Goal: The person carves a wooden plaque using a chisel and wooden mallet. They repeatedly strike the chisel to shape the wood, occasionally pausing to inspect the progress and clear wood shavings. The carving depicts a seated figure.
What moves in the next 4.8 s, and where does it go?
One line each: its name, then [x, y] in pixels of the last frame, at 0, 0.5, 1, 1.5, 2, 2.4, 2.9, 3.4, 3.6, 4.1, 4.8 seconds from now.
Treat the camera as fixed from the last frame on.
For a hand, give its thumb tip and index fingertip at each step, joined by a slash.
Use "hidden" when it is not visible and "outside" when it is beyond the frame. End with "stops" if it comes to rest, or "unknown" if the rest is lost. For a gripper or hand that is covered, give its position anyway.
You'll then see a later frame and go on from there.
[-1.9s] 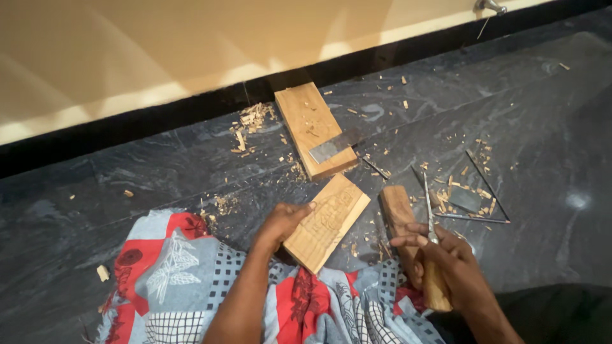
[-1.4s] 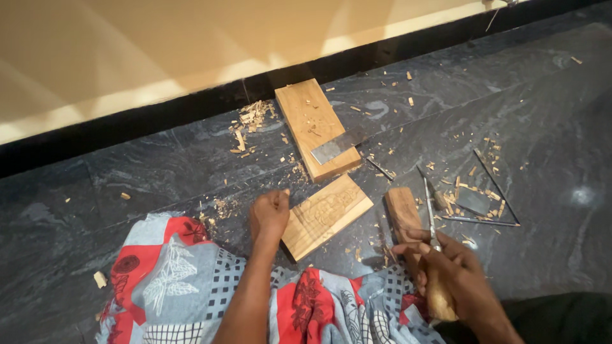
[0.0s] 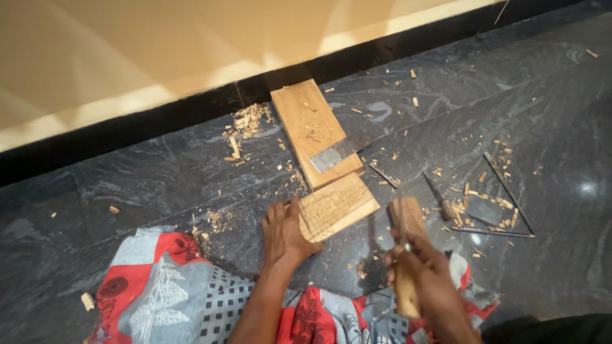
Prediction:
carved wooden plaque: [334, 208] [332, 209] [333, 209] [332, 210] [332, 210] [332, 210] [331, 209] [335, 208] [335, 209] [402, 215] [495, 276]
flat chisel with light wooden handle: [404, 254] [394, 260] [391, 260] [390, 258] [390, 259] [391, 254] [391, 257] [391, 268] [391, 269] [402, 285] hidden
left hand: [320, 248]/[294, 195] [319, 250]/[293, 192] [321, 250]/[292, 193] [322, 249]/[292, 192] [322, 249]/[292, 193] [319, 253]/[287, 194] [317, 253]/[289, 195] [318, 250]/[291, 193] [321, 252]/[297, 190] [383, 263]/[344, 194] [457, 340]/[442, 256]
right hand: [397, 250]/[390, 236] [388, 255]/[385, 243] [383, 256]/[383, 243] [383, 257]/[379, 244] [383, 256]/[381, 241] [387, 254]/[388, 237] [387, 258]/[387, 240] [382, 269]/[393, 238] [383, 272]/[394, 240] [442, 239]/[409, 221] [604, 304]/[532, 255]

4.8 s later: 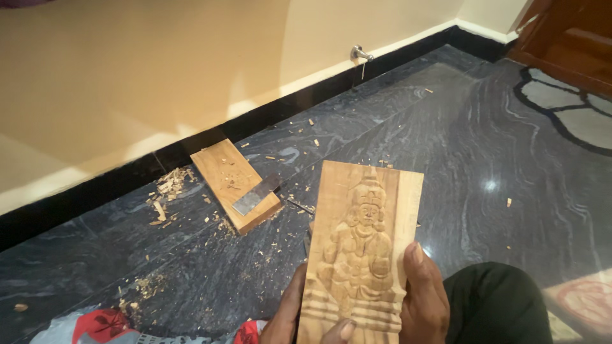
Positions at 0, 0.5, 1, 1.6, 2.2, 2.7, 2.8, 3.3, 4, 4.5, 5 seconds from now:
carved wooden plaque: [361, 256] [354, 257] [351, 258] [351, 259] [350, 259] [353, 259] [354, 259] [353, 257] [336, 263] [269, 252] [234, 256]
left hand: [346, 315]/[329, 254] [344, 316]/[325, 253] [340, 315]/[318, 255] [341, 319]/[321, 258] [340, 319]/[320, 258] [343, 320]/[324, 258] [344, 319]/[324, 258] [343, 316]/[327, 258] [324, 318]/[313, 252] [266, 264]/[242, 241] [235, 256]/[215, 250]
right hand: [413, 249]/[381, 233] [413, 244]/[369, 225] [412, 240]/[367, 227] [415, 245]/[374, 227] [415, 248]/[371, 229] [417, 248]/[374, 231] [417, 246]/[374, 230] [415, 247]/[373, 237] [389, 246]/[350, 233] [311, 272]/[306, 254] [302, 303]/[307, 270]

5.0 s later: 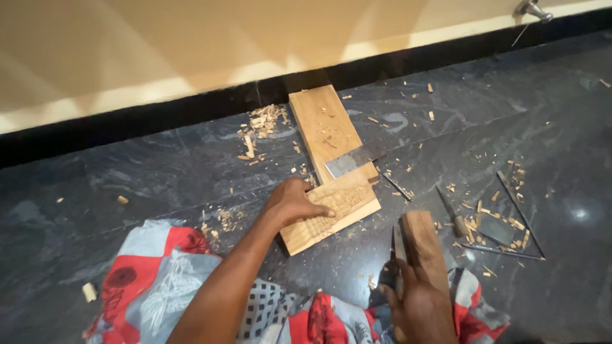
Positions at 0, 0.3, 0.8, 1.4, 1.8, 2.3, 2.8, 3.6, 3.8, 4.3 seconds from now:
carved wooden plaque: [328, 215] [330, 213] [329, 206] [341, 219] [341, 214] stops
flat chisel with light wooden handle: [402, 280] [402, 280] [397, 280] [402, 250] [384, 273] [384, 270] [372, 273] [369, 270] stops
left hand: [330, 216]/[309, 202] [329, 227]/[316, 201] [328, 237]/[311, 169] [335, 251]/[314, 184] [336, 249]/[317, 181] [330, 243]/[317, 181] [332, 245]/[319, 185] stops
right hand: [384, 286]/[398, 257] [381, 286]/[395, 255] [386, 289]/[404, 257] [398, 250]/[404, 221] [383, 278]/[387, 239] [379, 266]/[379, 231] [368, 269]/[368, 232] [365, 267]/[363, 229] [366, 268]/[363, 230] [364, 269]/[364, 235]

